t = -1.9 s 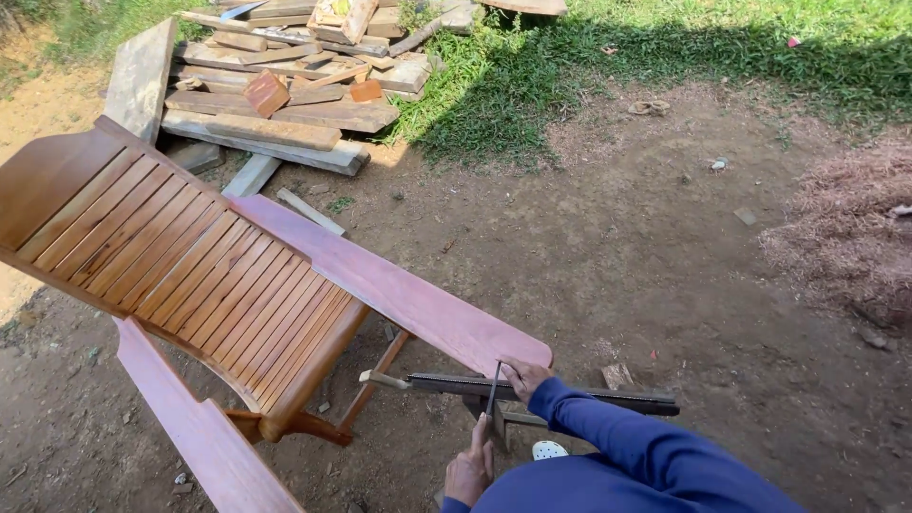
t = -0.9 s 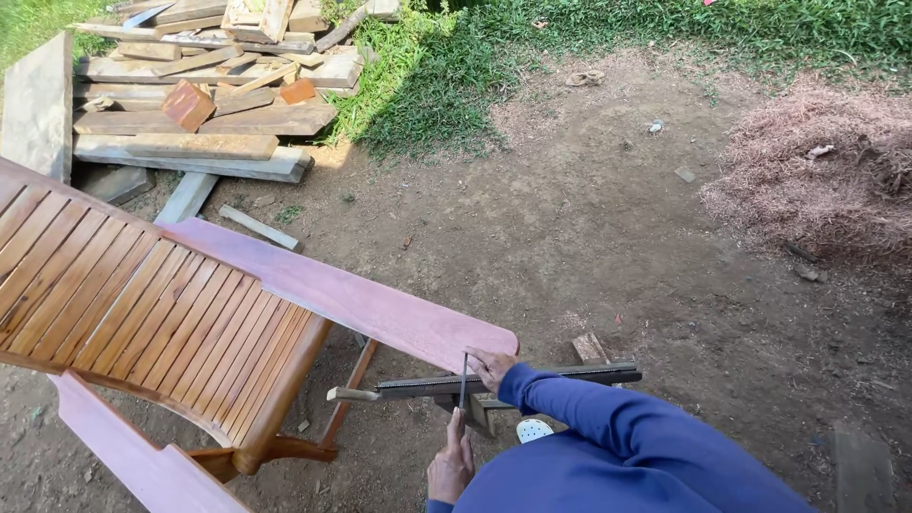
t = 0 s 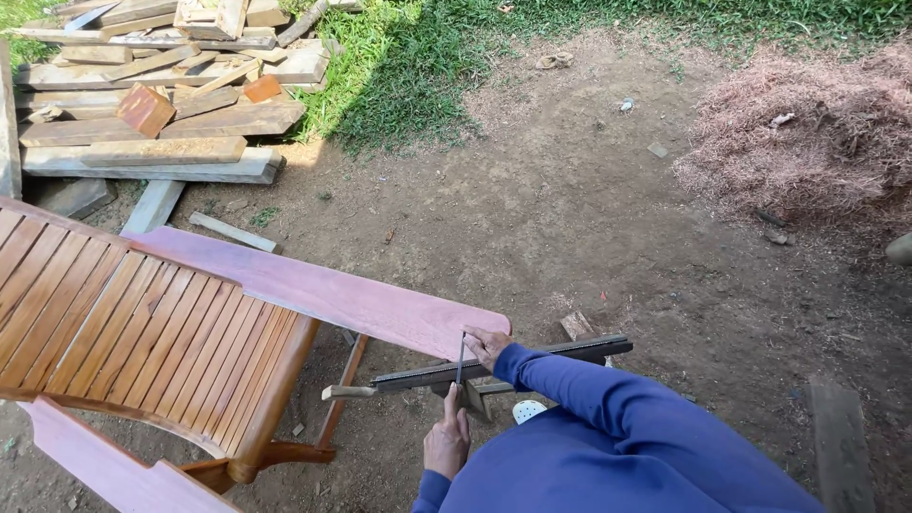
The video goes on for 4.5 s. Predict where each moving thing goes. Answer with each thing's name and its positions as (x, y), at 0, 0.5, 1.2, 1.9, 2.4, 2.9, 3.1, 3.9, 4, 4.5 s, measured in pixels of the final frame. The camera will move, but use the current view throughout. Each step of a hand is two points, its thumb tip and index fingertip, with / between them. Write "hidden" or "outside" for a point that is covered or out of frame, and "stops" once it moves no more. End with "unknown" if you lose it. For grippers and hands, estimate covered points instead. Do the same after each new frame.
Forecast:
thin metal hand file: (459, 368) (459, 374) (452, 363) (454, 361) (454, 365) (458, 358) (457, 359) (456, 347) (454, 347) (452, 357)
left hand: (463, 410)/(451, 383) (465, 415)/(450, 387) (454, 409)/(443, 383) (458, 409)/(445, 385) (457, 411)/(446, 386) (461, 407)/(449, 379) (461, 404)/(450, 379) (458, 391)/(447, 366) (458, 389)/(447, 365) (456, 398)/(445, 375)
right hand: (465, 342)/(461, 326) (466, 347)/(461, 331) (468, 329)/(457, 327) (465, 325)/(459, 332) (465, 328)/(459, 334) (468, 331)/(463, 326) (465, 330)/(458, 323) (463, 329)/(459, 310) (462, 329)/(460, 306) (458, 334)/(453, 319)

